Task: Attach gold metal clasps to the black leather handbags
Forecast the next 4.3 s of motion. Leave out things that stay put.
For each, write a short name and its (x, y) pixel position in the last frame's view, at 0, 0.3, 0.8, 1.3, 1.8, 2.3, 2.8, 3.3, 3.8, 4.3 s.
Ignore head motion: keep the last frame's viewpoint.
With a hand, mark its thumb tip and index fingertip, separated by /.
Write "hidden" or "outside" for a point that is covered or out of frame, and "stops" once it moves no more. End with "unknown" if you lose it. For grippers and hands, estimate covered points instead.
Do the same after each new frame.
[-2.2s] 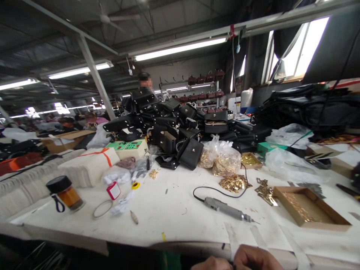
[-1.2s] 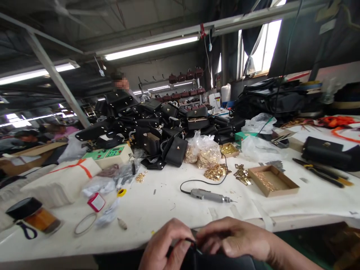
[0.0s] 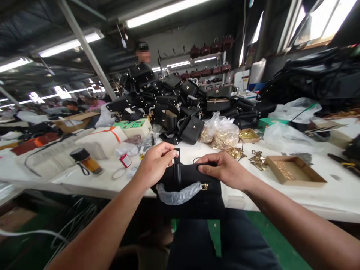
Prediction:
black leather handbag with plastic-wrapped handle: (190, 191) (185, 204) (155, 243) (208, 211) (202, 207) (202, 203) (201, 203) (202, 202) (202, 199) (203, 199)
gold metal clasp plate: hidden hidden hidden hidden hidden hidden hidden (212, 157) (208, 168) (206, 168)
left hand: (178, 152)/(177, 154) (176, 167)/(175, 172) (151, 181)/(142, 181) (197, 182)/(196, 168) (201, 177)/(201, 179) (199, 178)/(199, 178) (198, 177)/(198, 178) (199, 177)/(199, 178) (207, 175)/(205, 171) (207, 174)/(207, 172)
right hand: (198, 170)/(195, 171) (199, 173)/(196, 167) (141, 222)/(153, 206) (203, 178)/(205, 185) (208, 166)/(209, 170) (220, 155)/(220, 155) (218, 154)/(220, 155) (213, 157)/(211, 157) (209, 167)/(206, 164) (208, 171)/(205, 166)

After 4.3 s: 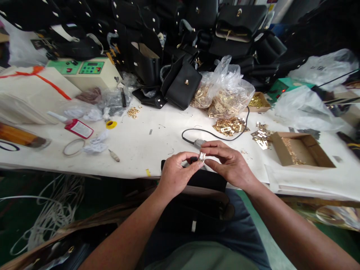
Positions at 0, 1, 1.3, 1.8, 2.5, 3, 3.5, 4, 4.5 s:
gold metal clasp plate: (202, 156) (200, 155) (200, 155) (199, 153) (192, 157) (191, 156) (193, 156) stops
left hand: (202, 162)/(201, 158) (199, 159)/(197, 153) (191, 163)/(193, 149) (191, 164)/(193, 156) (190, 160)/(195, 152) (193, 162)/(195, 155) (193, 164)/(196, 155) (195, 166)/(196, 157) (194, 165)/(197, 159)
right hand: (206, 160)/(201, 152) (202, 156)/(204, 153) (203, 154)/(204, 150) (204, 153)/(205, 151) (195, 154)/(193, 154) (192, 153)/(189, 153) (195, 157)/(195, 153) (198, 159)/(198, 158) (195, 159)/(194, 155)

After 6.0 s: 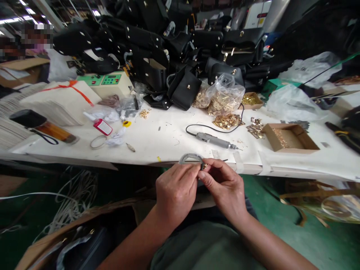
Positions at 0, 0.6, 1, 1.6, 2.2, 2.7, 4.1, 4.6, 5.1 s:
black leather handbag with plastic-wrapped handle: (198, 191) (196, 194) (200, 191) (207, 200) (202, 192) (200, 187) stops
gold metal clasp plate: (204, 167) (222, 180) (227, 175) (232, 175) (222, 156) (213, 159) (217, 164) stops
left hand: (196, 173)/(204, 167) (209, 176)/(218, 167) (217, 176)/(225, 174) (223, 179)/(224, 180) (210, 164)/(214, 167) (208, 160)/(207, 165) (214, 164)/(217, 167) stops
right hand: (199, 174)/(203, 163) (224, 183)/(225, 180) (230, 176)/(229, 172) (237, 177)/(232, 171) (229, 154)/(225, 151) (217, 157)/(214, 154) (220, 165)/(221, 163) (219, 164)/(218, 160) (221, 165)/(221, 162)

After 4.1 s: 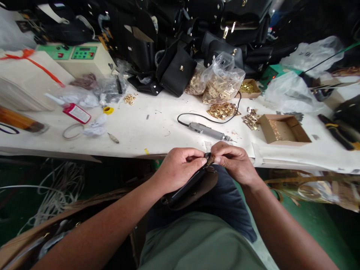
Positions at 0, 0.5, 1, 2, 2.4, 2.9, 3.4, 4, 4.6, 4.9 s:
black leather handbag with plastic-wrapped handle: (190, 186) (189, 186) (190, 187) (193, 189) (195, 188) (195, 188) (195, 188) (188, 182) stops
gold metal clasp plate: (210, 160) (209, 161) (211, 162) (209, 160) (209, 163) (207, 165) (206, 165) (191, 146) stops
left hand: (207, 160)/(209, 163) (207, 161)/(212, 163) (209, 160)/(211, 160) (208, 164)/(213, 162) (207, 166)/(212, 166) (204, 168)/(209, 168) (203, 168)/(206, 169) (192, 148)/(189, 147) (191, 148)/(189, 146) (190, 150)/(189, 148)
right hand: (213, 161)/(215, 159) (212, 160)/(211, 155) (214, 161)/(214, 159) (209, 163)/(209, 161) (209, 166)/(209, 167) (208, 171)/(210, 170) (208, 170)/(209, 169) (192, 153)/(192, 155) (190, 154)/(192, 155) (188, 155)/(189, 155)

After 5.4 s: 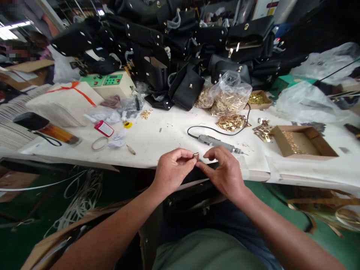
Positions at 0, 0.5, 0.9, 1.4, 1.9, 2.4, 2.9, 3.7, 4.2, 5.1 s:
black leather handbag with plastic-wrapped handle: (192, 197) (190, 209) (192, 230) outside (213, 246) (211, 192) (215, 187) (219, 187) (214, 188) (214, 191)
gold metal clasp plate: (196, 155) (197, 156) (198, 158) (202, 163) (207, 160) (209, 159) (210, 159) (215, 158) (213, 159) (211, 159)
left hand: (197, 160)/(195, 159) (199, 167)/(202, 163) (198, 184)/(202, 168) outside/(196, 269) (200, 179)/(199, 166) (205, 157)/(204, 160) (212, 155)/(211, 159) (213, 165)/(215, 161) (211, 167)/(210, 173) (210, 169)/(207, 176)
right hand: (199, 162)/(203, 160) (198, 167)/(195, 162) (205, 170)/(202, 169) (202, 188)/(201, 183) (205, 194)/(205, 193) (205, 161)/(205, 166) (211, 154)/(211, 159) (218, 153)/(216, 158) (216, 155)/(214, 160) (211, 166)/(209, 162)

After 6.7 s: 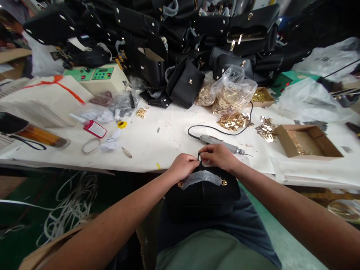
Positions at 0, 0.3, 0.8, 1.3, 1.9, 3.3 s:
left hand: (199, 163)/(192, 169) (199, 160)/(195, 167) (198, 158)/(198, 155) (197, 157)/(199, 157) (198, 158)/(198, 153) (199, 160)/(198, 154)
right hand: (201, 156)/(198, 156) (201, 153)/(198, 154) (200, 151)/(197, 153) (201, 153)/(196, 151) (209, 173)/(203, 161) (211, 151)/(209, 151)

